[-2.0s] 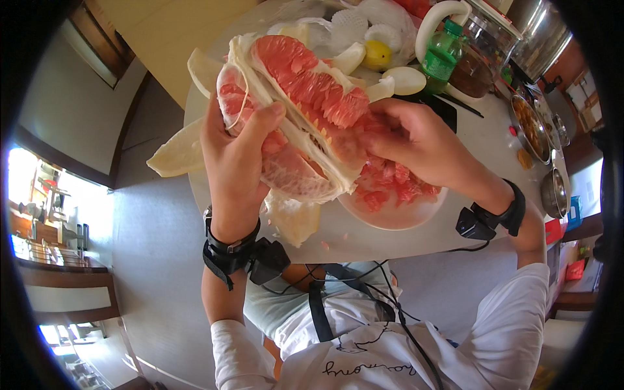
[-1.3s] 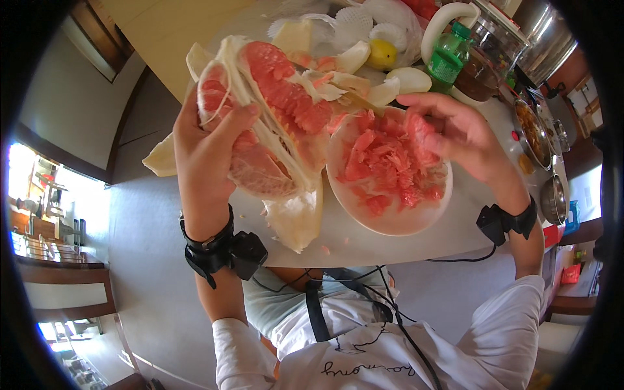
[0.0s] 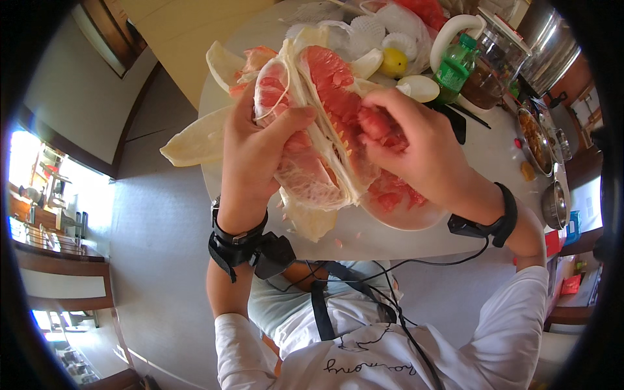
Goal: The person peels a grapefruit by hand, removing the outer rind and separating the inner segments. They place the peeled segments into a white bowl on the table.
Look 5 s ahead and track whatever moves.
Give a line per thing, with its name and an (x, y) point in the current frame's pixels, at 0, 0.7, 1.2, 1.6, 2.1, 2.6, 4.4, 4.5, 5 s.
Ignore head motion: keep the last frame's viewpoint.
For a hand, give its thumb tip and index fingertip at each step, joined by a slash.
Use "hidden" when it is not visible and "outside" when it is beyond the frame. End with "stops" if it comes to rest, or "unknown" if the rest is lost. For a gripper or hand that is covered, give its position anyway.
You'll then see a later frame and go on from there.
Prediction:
peeled grapefruit half: (317, 127) (330, 135) (331, 137) (279, 117) (295, 99) (277, 119) stops
chunk of pink grapefruit flesh: (382, 127) (403, 108) (416, 116) (430, 128) (427, 127) (409, 127) (384, 151) (388, 146) hidden
left hand: (306, 111)/(295, 77) (323, 118)/(304, 77) (315, 119)/(300, 79) (269, 97)/(252, 75) (311, 96)/(302, 71) (386, 136)/(382, 131) (355, 167)/(340, 169) (347, 165)/(332, 169) (305, 57)/(294, 55)
right hand: (374, 135)/(371, 104) (385, 104)/(379, 97) (398, 110)/(403, 110) (425, 100)/(423, 119) (414, 103)/(416, 122) (409, 107)/(411, 127) (396, 152)/(389, 142) (399, 149)/(391, 138) (390, 159)/(380, 148)

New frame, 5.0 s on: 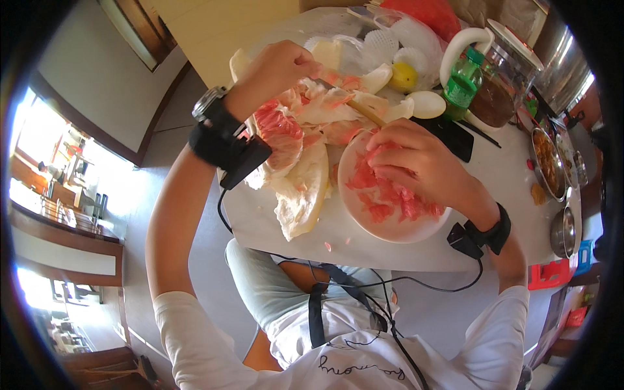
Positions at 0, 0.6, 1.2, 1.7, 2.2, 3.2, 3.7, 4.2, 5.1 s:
peeled grapefruit half: (276, 136) (258, 140) (260, 128) (342, 107) (360, 129) (352, 137) (360, 141) (361, 141) (329, 122)
chunk of pink grapefruit flesh: hidden hidden hidden (383, 102) (389, 113) (403, 125) (411, 125) (421, 127) (410, 152)
left hand: (315, 71)/(307, 68) (239, 139)/(242, 141) (251, 110)/(256, 102) (337, 92)/(341, 74) (352, 122)/(355, 97) (355, 123)/(357, 106) (351, 124)/(355, 103) (353, 123)/(362, 106) (316, 111)/(318, 91)
right hand: (385, 172)/(375, 160) (383, 165)/(367, 145) (301, 113)/(303, 113) (379, 100)/(386, 67) (382, 134)/(384, 71) (406, 117)/(406, 102) (417, 126)/(423, 115) (408, 126)/(417, 109) (407, 155)/(399, 133)

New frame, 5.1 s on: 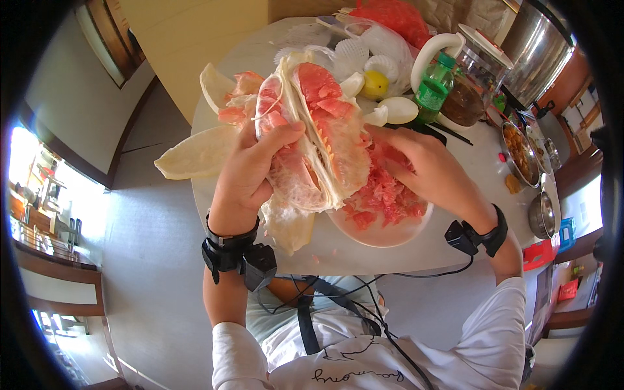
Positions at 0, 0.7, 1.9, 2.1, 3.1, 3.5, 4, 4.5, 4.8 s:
peeled grapefruit half: (312, 135) (312, 139) (315, 142) (312, 142) (329, 156) (334, 161) (337, 156) (319, 148) (311, 145)
chunk of pink grapefruit flesh: (333, 105) (341, 113) (345, 118) (343, 118) (370, 123) (379, 130) (408, 209) (409, 146) (410, 151)
chunk of pink grapefruit flesh: (316, 80) (323, 83) (330, 89) (329, 88) (347, 99) (356, 104) (356, 103) (333, 95) (323, 93)
left hand: (294, 124)/(293, 103) (308, 132)/(296, 96) (313, 135)/(299, 95) (311, 135)/(297, 95) (325, 141)/(321, 109) (332, 149)/(330, 118) (330, 140)/(327, 116) (307, 129)/(308, 110) (303, 127)/(298, 99)
right hand: (385, 161)/(375, 140) (371, 154)/(373, 147) (387, 141)/(384, 136) (388, 149)/(388, 140) (362, 132)/(370, 99) (361, 131)/(376, 118) (394, 192)/(414, 194) (402, 130)/(395, 138) (408, 129)/(391, 135)

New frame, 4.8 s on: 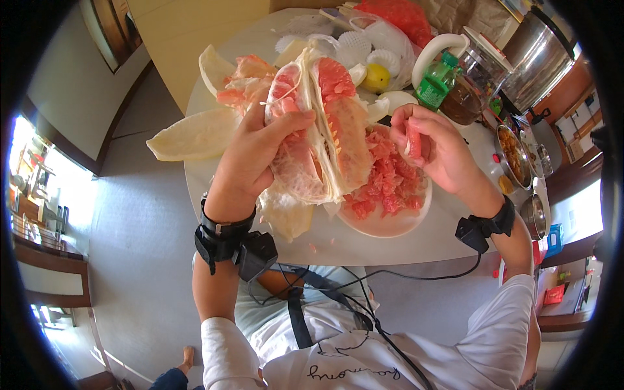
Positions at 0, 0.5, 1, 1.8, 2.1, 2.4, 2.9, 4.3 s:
peeled grapefruit half: (318, 129) (277, 112) (246, 130) (265, 119) stops
chunk of pink grapefruit flesh: (414, 142) (409, 138) (389, 130) (381, 141) (381, 148) (383, 146) (375, 141) (369, 171)
chunk of pink grapefruit flesh: (332, 78) (289, 66) (247, 89) (255, 89) stops
left hand: (310, 110)/(304, 83) (268, 94)/(256, 74) (237, 89)/(221, 81) (366, 153)/(361, 141) (366, 160)/(365, 146) (368, 166)/(369, 149) (356, 171)/(356, 163) (350, 177)/(344, 170)
right hand: (414, 120)/(396, 125) (424, 125)/(392, 121) (398, 121)/(375, 113) (385, 124)/(367, 125) (384, 136)/(361, 125) (385, 156)/(359, 131) (382, 158)/(368, 151) (368, 188)/(367, 163)

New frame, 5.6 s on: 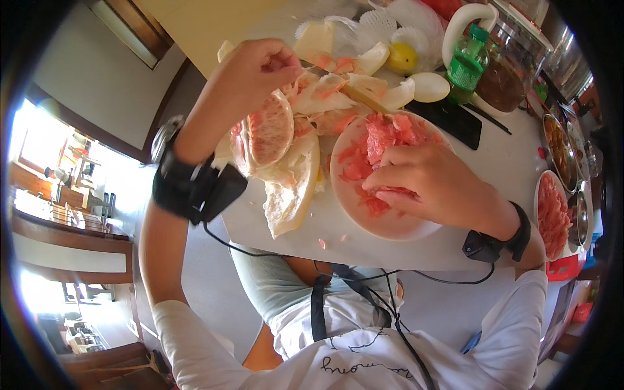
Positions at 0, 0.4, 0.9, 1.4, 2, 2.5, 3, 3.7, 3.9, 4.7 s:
peeled grapefruit half: (263, 132) (263, 132) (262, 120) (274, 120) (346, 131) (343, 131) (349, 142) (351, 146) (350, 143) (347, 158)
chunk of pink grapefruit flesh: (256, 85) (256, 85) (256, 85) (273, 80) (374, 75) (362, 84) (374, 86) (374, 88) (372, 86) (400, 101)
left hand: (294, 72)/(290, 73) (275, 53)/(274, 52) (228, 111)/(244, 111) (250, 101)/(266, 88) (332, 97)/(339, 81) (326, 100)/(331, 77) (338, 112)/(341, 82) (344, 117)/(340, 87) (338, 114)/(338, 92) (350, 137)/(359, 112)
right hand: (387, 197)/(381, 189) (401, 184)/(377, 166) (327, 149)/(317, 118) (294, 118)/(293, 96) (370, 109)/(368, 50) (376, 86)/(369, 59) (367, 123)/(364, 52) (369, 95)/(377, 73) (367, 88)/(377, 71) (402, 79)/(394, 79)

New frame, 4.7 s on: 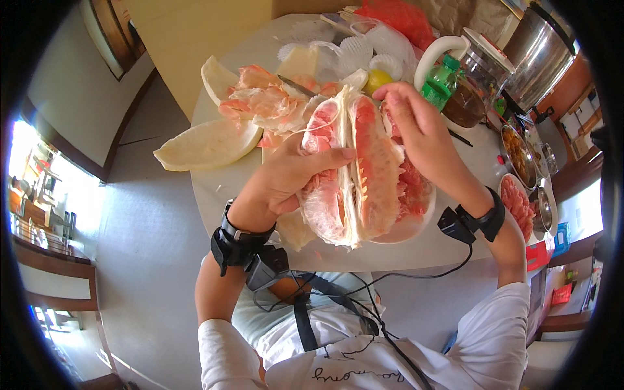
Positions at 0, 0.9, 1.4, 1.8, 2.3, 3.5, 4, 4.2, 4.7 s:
peeled grapefruit half: (351, 171) (217, 131) (231, 129) (235, 122) stops
chunk of pink grapefruit flesh: (392, 122) (404, 150) (393, 161) (399, 161) (370, 145) (370, 144) (375, 150) (374, 147) (371, 153)
left hand: (352, 152)/(352, 131) (203, 107)/(207, 110) (229, 104)/(215, 81) (385, 166)/(404, 144) (368, 155)/(369, 131) (371, 156)/(380, 122) (372, 162)/(379, 124) (374, 162)/(378, 126) (377, 166)/(375, 133)
right hand: (392, 103)/(383, 103) (403, 116)/(386, 136) (388, 133)/(371, 147) (392, 135)/(374, 141) (394, 146)/(383, 139) (385, 162)/(390, 149) (389, 163)/(393, 153) (390, 157)/(391, 148) (384, 161)/(382, 154)

